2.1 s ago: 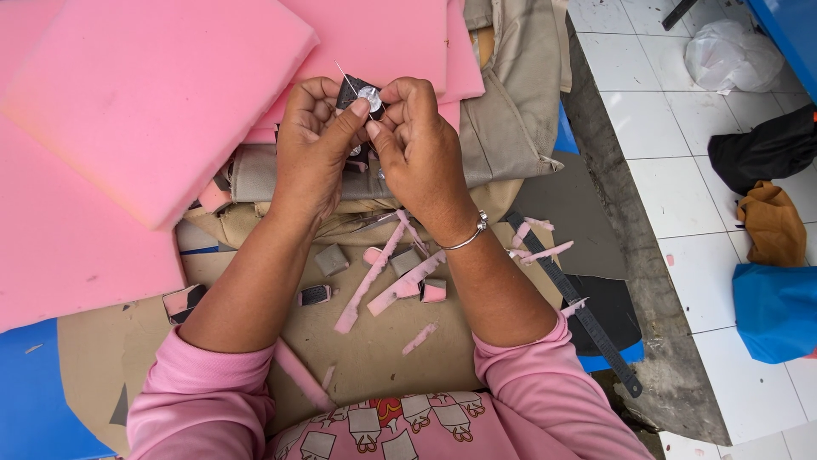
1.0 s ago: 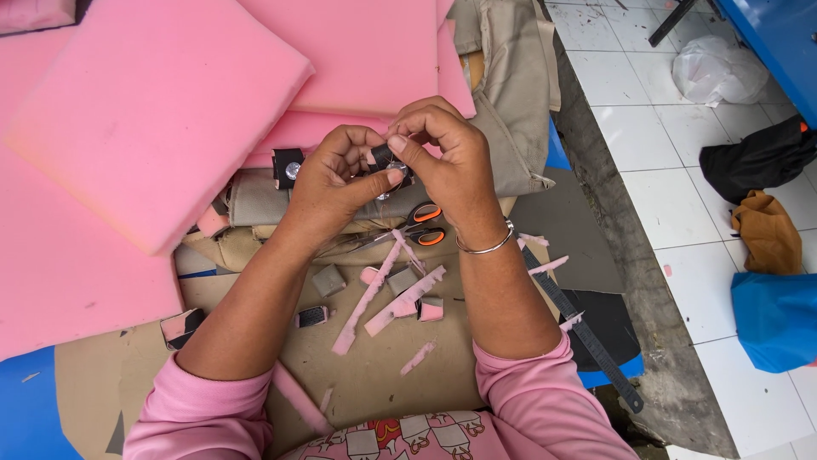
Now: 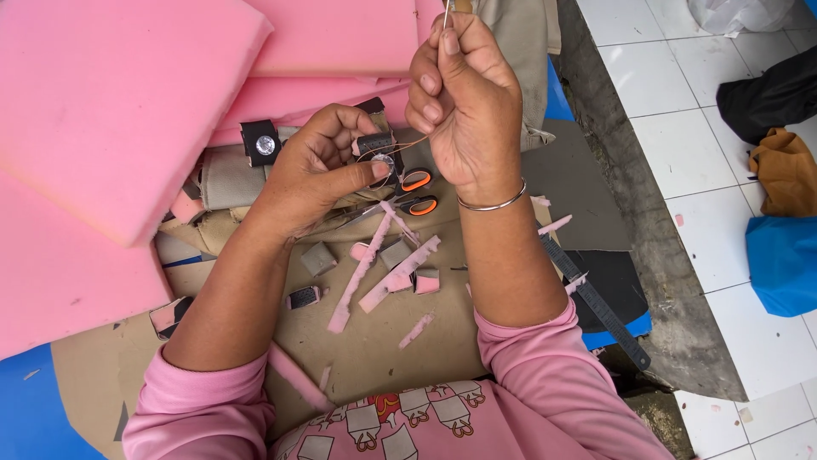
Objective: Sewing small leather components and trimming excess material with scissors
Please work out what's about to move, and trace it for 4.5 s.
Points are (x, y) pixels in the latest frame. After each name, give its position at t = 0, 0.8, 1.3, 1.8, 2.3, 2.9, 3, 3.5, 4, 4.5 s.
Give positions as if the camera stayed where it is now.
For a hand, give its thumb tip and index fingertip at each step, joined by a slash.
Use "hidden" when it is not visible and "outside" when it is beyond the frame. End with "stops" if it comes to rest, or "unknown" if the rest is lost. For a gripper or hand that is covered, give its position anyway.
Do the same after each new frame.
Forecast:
black leather piece with rhinestone: (378, 157) (384, 170) (388, 182) (372, 174) (319, 116) (320, 110) (319, 108) (310, 120) stops
sewing needle with thread: (447, 15) hidden hidden hidden hidden hidden hidden hidden hidden (390, 238)
ragged pink foam strip: (400, 273) (400, 273) (400, 273) (400, 273) (400, 273) (400, 273) (400, 273) (400, 273) (400, 273) (384, 278)
small grey leather piece: (318, 258) (318, 258) (318, 258) (318, 258) (318, 258) (318, 258) (318, 258) (319, 253) (320, 246) (361, 236)
small dark and grey leather piece: (303, 298) (303, 298) (303, 298) (303, 298) (303, 298) (303, 298) (303, 298) (303, 298) (289, 253) (344, 247)
left hand: (385, 170)/(370, 133) (385, 175)/(386, 144) (377, 181)/(397, 148) (359, 177)/(379, 141) (305, 118)/(306, 65) (316, 118)/(314, 90) (310, 113)/(310, 85) (337, 276)/(341, 216) (300, 257)/(317, 230) (361, 282)/(358, 224)
right hand: (442, 35)/(435, 45) (512, 15)/(500, 29) (520, 11)/(511, 30) (575, 3)/(572, 23) outside/(568, 15) (562, 10)/(551, 26) (544, 15)/(528, 20) (473, 63)/(508, 85) (369, 109)/(367, 91) (401, 266)/(396, 226)

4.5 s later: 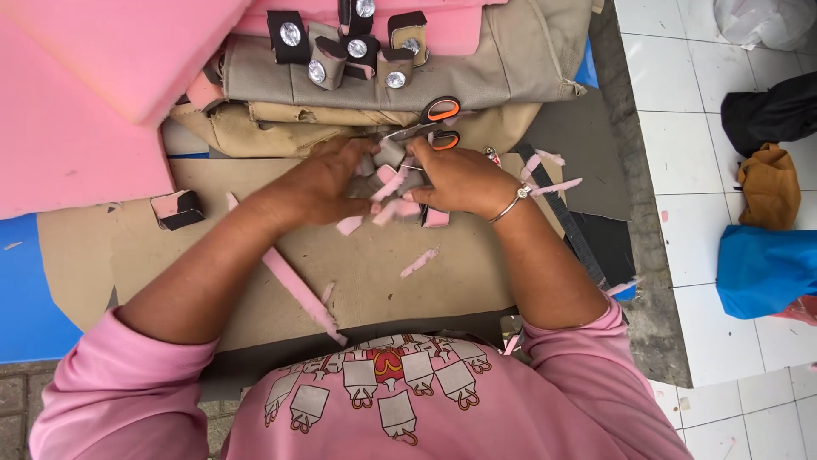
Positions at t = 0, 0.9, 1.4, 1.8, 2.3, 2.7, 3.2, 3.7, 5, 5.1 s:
black leather piece with rhinestone: (177, 210) (273, 184) (337, 167) (330, 143) (348, 129) (342, 136) hidden hidden (367, 136) (368, 115)
sewing needle with thread: (408, 167) (420, 158) (422, 167) (424, 174) (427, 182) hidden hidden hidden (428, 112) (427, 79)
long pink foam strip: (383, 193) (415, 105) (419, 104) (419, 104) (419, 104) (419, 104) (417, 112) (513, 78) (574, 159) (574, 159)
ragged pink foam strip: (396, 208) (416, 215) (415, 211) (394, 201) (388, 224) (347, 222) (344, 197) hidden hidden hidden
small grey leather piece: (387, 153) (374, 169) (374, 169) (374, 169) (374, 169) (374, 169) (374, 169) (374, 169) hidden hidden
small dark and grey leather piece: (364, 166) (355, 191) (355, 191) (355, 191) (355, 191) (355, 191) (355, 191) hidden hidden hidden
small foam-padded leather piece: (435, 216) (435, 216) (435, 216) (435, 216) (435, 216) (361, 236) hidden hidden hidden hidden
small pink padded piece: (386, 174) hidden hidden (381, 171) (357, 230) hidden hidden hidden hidden hidden
left hand: (373, 208)/(377, 150) (212, 225)/(213, 196) (328, 141)/(354, 144) (331, 135)/(341, 121) (344, 119)/(359, 104) (330, 129)/(354, 108) (419, 252)/(430, 232) (347, 185)/(341, 164) (364, 135)/(377, 107) (365, 114)/(377, 86)
right hand: (416, 197)/(416, 158) (404, 179)/(414, 154) (420, 211)/(422, 180) (405, 167)/(403, 151) (418, 212)/(441, 188) (352, 202)/(340, 177) (407, 151)/(387, 120) (496, 103)/(497, 83) (446, 124)/(429, 114) (444, 99)/(424, 95)

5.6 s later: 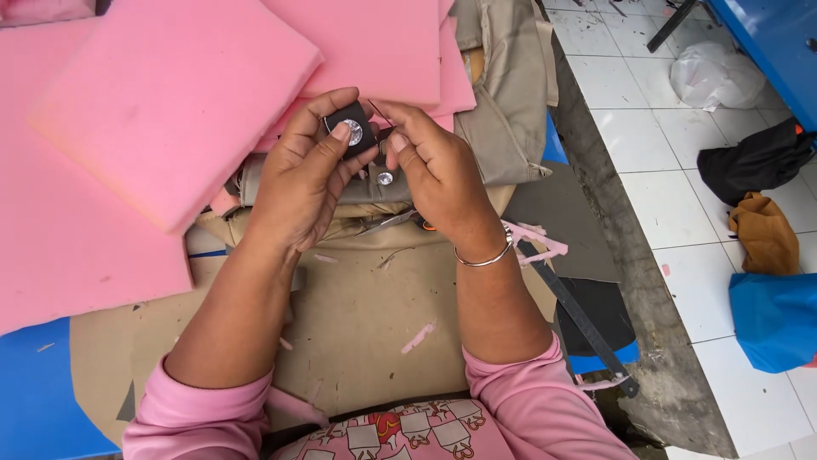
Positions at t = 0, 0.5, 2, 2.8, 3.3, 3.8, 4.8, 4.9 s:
black leather piece with rhinestone: (350, 130) (351, 112) (350, 132) (358, 132) (362, 132) (348, 118) stops
sewing needle with thread: (382, 115) (380, 125) (384, 138) (382, 138) (387, 138) (372, 137) (365, 143) (362, 141)
left hand: (347, 130)/(353, 95) (345, 125)/(335, 72) (332, 114)/(331, 120) (341, 118)/(336, 126) (345, 121)/(340, 130) (343, 120)/(315, 89) (345, 118)/(341, 114) (346, 118)/(346, 112)
right hand: (397, 137)/(373, 102) (395, 132)/(387, 124) (417, 148)/(412, 145) (417, 147)/(403, 142) (414, 146)/(401, 141) (393, 157)/(392, 142) (376, 177)/(386, 119) (376, 178)/(387, 115)

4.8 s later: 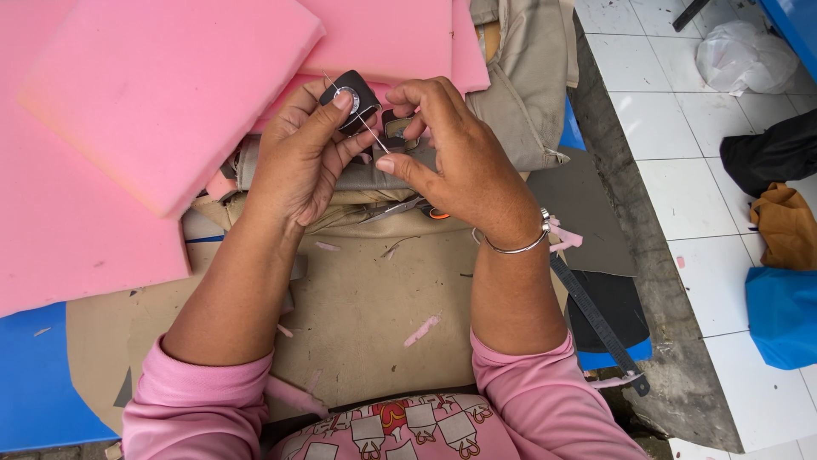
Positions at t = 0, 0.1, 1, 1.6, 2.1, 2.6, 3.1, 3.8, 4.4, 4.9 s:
black leather piece with rhinestone: (350, 100) (351, 101) (367, 115) (397, 156) (398, 158) (373, 122) (365, 106) (368, 103) (364, 96) (357, 97)
sewing needle with thread: (366, 126) (363, 124) (347, 84) (415, 83) (440, 71) (462, 54) (396, 115) (377, 123) (373, 113) (359, 109)
left hand: (345, 98)/(342, 93) (347, 98)/(347, 92) (367, 116)/(366, 105) (406, 165)/(405, 139) (406, 165)/(406, 142) (371, 128)/(365, 105) (350, 106)/(354, 95) (347, 111)/(360, 90) (352, 106)/(357, 90) (347, 96)/(349, 95)
right hand: (378, 163)/(391, 100) (379, 165)/(391, 95) (380, 134)/(392, 114) (409, 90)/(415, 102) (430, 79)/(429, 84) (454, 66)/(444, 65) (418, 116)/(411, 110) (408, 140)/(403, 133) (389, 134)/(401, 115) (374, 136)/(385, 113)

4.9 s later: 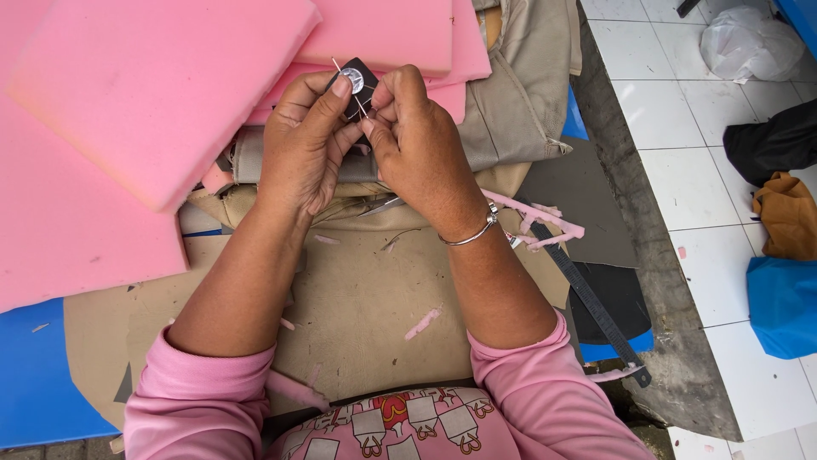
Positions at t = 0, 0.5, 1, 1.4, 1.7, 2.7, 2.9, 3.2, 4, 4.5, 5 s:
black leather piece with rhinestone: (354, 86) (355, 91) (354, 90) (355, 91) (352, 89) (343, 76) (349, 85) (351, 87) (404, 153) (407, 162) (399, 160)
sewing needle with thread: (356, 98) (357, 98) (356, 110) (356, 109) (353, 107) (347, 94) (333, 83) (327, 75) (406, 81) (453, 42) hidden
left hand: (343, 85)/(345, 84) (327, 75)/(341, 85) (340, 83)/(343, 77) (345, 84)/(345, 80) (338, 83)/(342, 78) (320, 72)/(322, 67) (331, 80)/(334, 71) (342, 88)/(341, 75) (411, 153)/(407, 135) (413, 162)/(413, 137) (401, 159)/(403, 141)
right hand: (372, 126)/(383, 103) (373, 125)/(384, 102) (371, 133)/(376, 110) (372, 127)/(378, 108) (367, 125)/(373, 101) (379, 121)/(375, 118) (374, 115)/(373, 118) (369, 118)/(372, 118) (398, 83)/(403, 94) (447, 45)/(437, 62) (528, 28)/(509, 43)

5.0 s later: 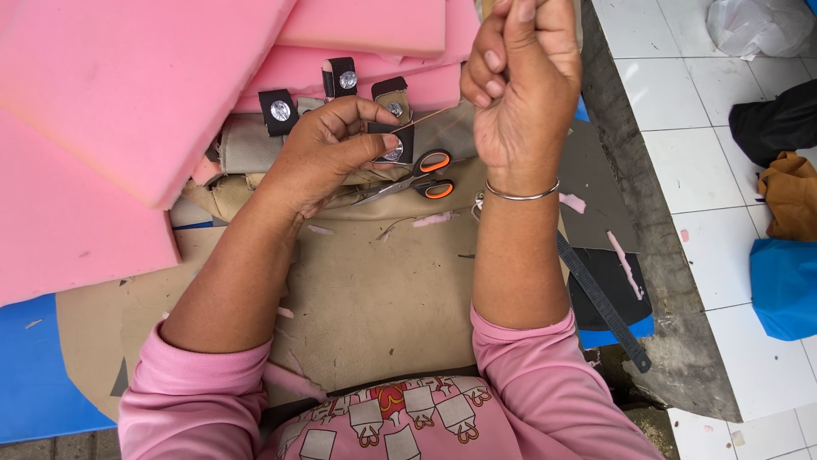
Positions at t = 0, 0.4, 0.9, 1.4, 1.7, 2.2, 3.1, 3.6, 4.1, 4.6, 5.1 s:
black leather piece with rhinestone: (392, 144) (389, 145) (380, 126) (375, 156) (374, 169) (373, 185) (318, 128) (372, 185) (368, 170) (345, 134) (361, 134)
small glue tube: (480, 204) (480, 204) (480, 204) (480, 204) (480, 204) (480, 204) (482, 201) (483, 200) (465, 171) (393, 115) (421, 100)
left hand: (394, 143)/(396, 124) (389, 142)/(390, 124) (369, 109)/(370, 103) (388, 120)/(404, 127) (418, 205)/(424, 204) (396, 166)/(393, 184) (314, 81)/(315, 102) (396, 194)/(391, 190) (395, 135)/(382, 160) (335, 85)/(350, 110) (376, 111)/(383, 74)
right hand: outside/(505, 14) outside/(549, 6) outside (536, 4)/(513, 21) (468, 21)/(451, 45) (569, 28)/(549, 48) (410, 218)/(396, 213) (480, 216)/(485, 189) (438, 172)/(450, 151) (372, 122)/(366, 96) (400, 107)/(398, 74)

